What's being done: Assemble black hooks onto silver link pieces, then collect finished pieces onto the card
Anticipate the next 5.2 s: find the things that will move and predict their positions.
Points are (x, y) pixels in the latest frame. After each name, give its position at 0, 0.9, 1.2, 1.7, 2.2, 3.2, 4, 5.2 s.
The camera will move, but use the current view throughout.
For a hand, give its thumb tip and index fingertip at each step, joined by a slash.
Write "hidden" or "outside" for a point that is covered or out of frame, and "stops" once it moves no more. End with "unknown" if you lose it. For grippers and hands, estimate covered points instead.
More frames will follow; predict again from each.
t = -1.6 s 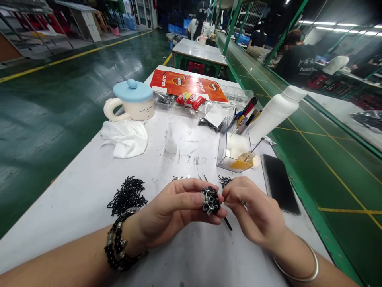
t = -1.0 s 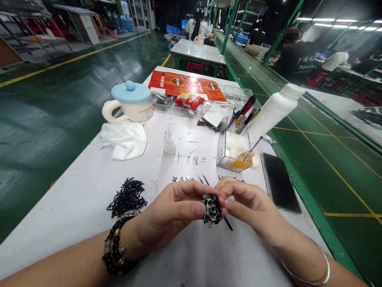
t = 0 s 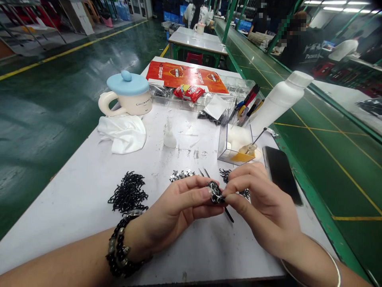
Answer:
black and silver link assembly: (215, 193) (214, 190) (214, 189) (214, 191) (216, 191) (216, 193) (217, 194) (215, 204)
left hand: (215, 191)/(220, 188) (215, 189)/(216, 185) (214, 188)/(217, 184) (214, 188)/(218, 184) (216, 189)/(220, 184) (216, 191)/(219, 185) (214, 190)/(221, 184) (200, 206)/(223, 201)
right hand: (229, 194)/(228, 200) (226, 192)/(225, 197) (225, 192)/(226, 197) (228, 196)/(224, 197) (232, 193)/(227, 192) (233, 195)/(228, 200) (231, 199)/(230, 182) (220, 202)/(214, 198)

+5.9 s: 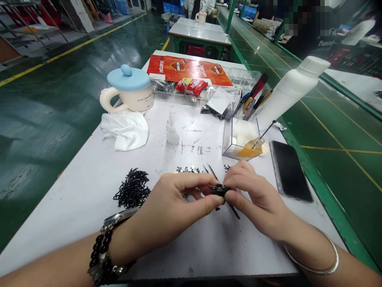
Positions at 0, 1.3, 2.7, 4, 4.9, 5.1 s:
black and silver link assembly: (220, 191) (211, 194) (216, 198) (205, 177) stops
small translucent glue bottle: (173, 133) (190, 121) (275, 186) (227, 180) (234, 178) (255, 157)
left hand: (219, 201)/(225, 193) (210, 195)/(213, 195) (215, 199)/(218, 195) (204, 179)/(210, 184) (209, 179)/(213, 184) (209, 178)/(212, 179)
right hand: (226, 193)/(226, 201) (182, 126)/(198, 127) (270, 185)/(280, 187) (205, 187)/(218, 169) (228, 177)/(231, 167) (250, 161)/(255, 151)

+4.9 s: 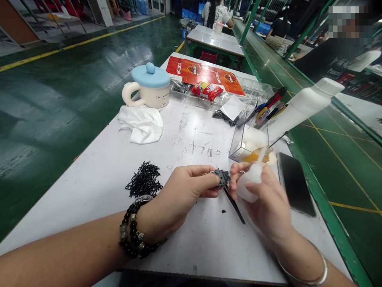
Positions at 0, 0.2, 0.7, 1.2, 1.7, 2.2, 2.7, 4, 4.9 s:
black and silver link assembly: (221, 178) (221, 176) (220, 180) (222, 182) (222, 182) (222, 182) (222, 186) stops
small translucent glue bottle: (251, 180) (274, 163) (311, 176) (291, 192) (290, 191) (289, 192) (232, 142) (193, 134) (193, 134)
thin metal rod: (276, 141) (276, 141) (276, 141) (276, 141) (276, 141) (276, 141) hidden (260, 162) (261, 172)
left hand: (226, 179)/(229, 184) (226, 178)/(228, 179) (223, 181)/(226, 182) (224, 183)/(226, 183) (225, 183)/(227, 185) (224, 183)/(227, 183) (224, 185)/(229, 187) (224, 190)/(225, 191) (224, 188)/(225, 190)
right hand: (242, 179)/(246, 171) (266, 166)/(272, 157) (325, 172)/(303, 172) (287, 191)/(290, 193) (284, 191)/(288, 191) (282, 190)/(289, 192) (232, 147)/(247, 141) (278, 151)/(307, 148) (280, 161)/(308, 154)

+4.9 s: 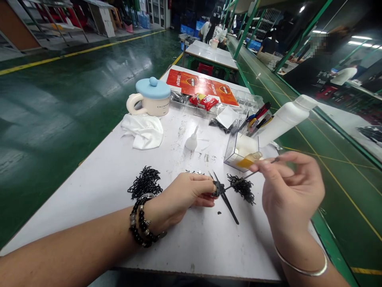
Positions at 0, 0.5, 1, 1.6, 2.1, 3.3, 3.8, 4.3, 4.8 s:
black and silver link assembly: (218, 189) (219, 189) (219, 189) (219, 189) (219, 189) (218, 189) (222, 190) (225, 194) (227, 196)
thin metal rod: (251, 175) (292, 150) (275, 160) (251, 174) (250, 175) (254, 183) (260, 162) (265, 147) (265, 147)
left hand: (219, 189)/(220, 191) (219, 189)/(220, 188) (219, 189)/(221, 189) (219, 190)/(221, 189) (219, 190)/(221, 188) (217, 190)/(219, 188) (222, 191)/(224, 187) (227, 197)/(229, 194) (230, 198)/(232, 194)
right hand: (263, 164)/(285, 159) (303, 150)/(336, 149) unknown

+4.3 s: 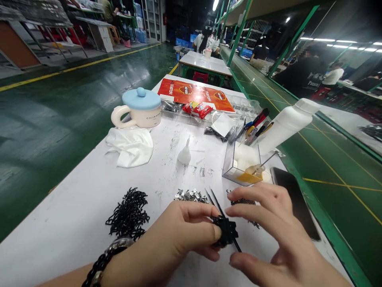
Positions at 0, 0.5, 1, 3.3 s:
black and silver link assembly: (224, 231) (227, 235) (226, 233) (367, 189)
left hand: (227, 237)/(229, 231) (231, 240)/(233, 231) (229, 238)/(236, 226) (228, 248)/(237, 209)
right hand: (234, 256)/(231, 215) (232, 245)/(230, 218) (232, 246)/(229, 222) (353, 199)/(374, 188)

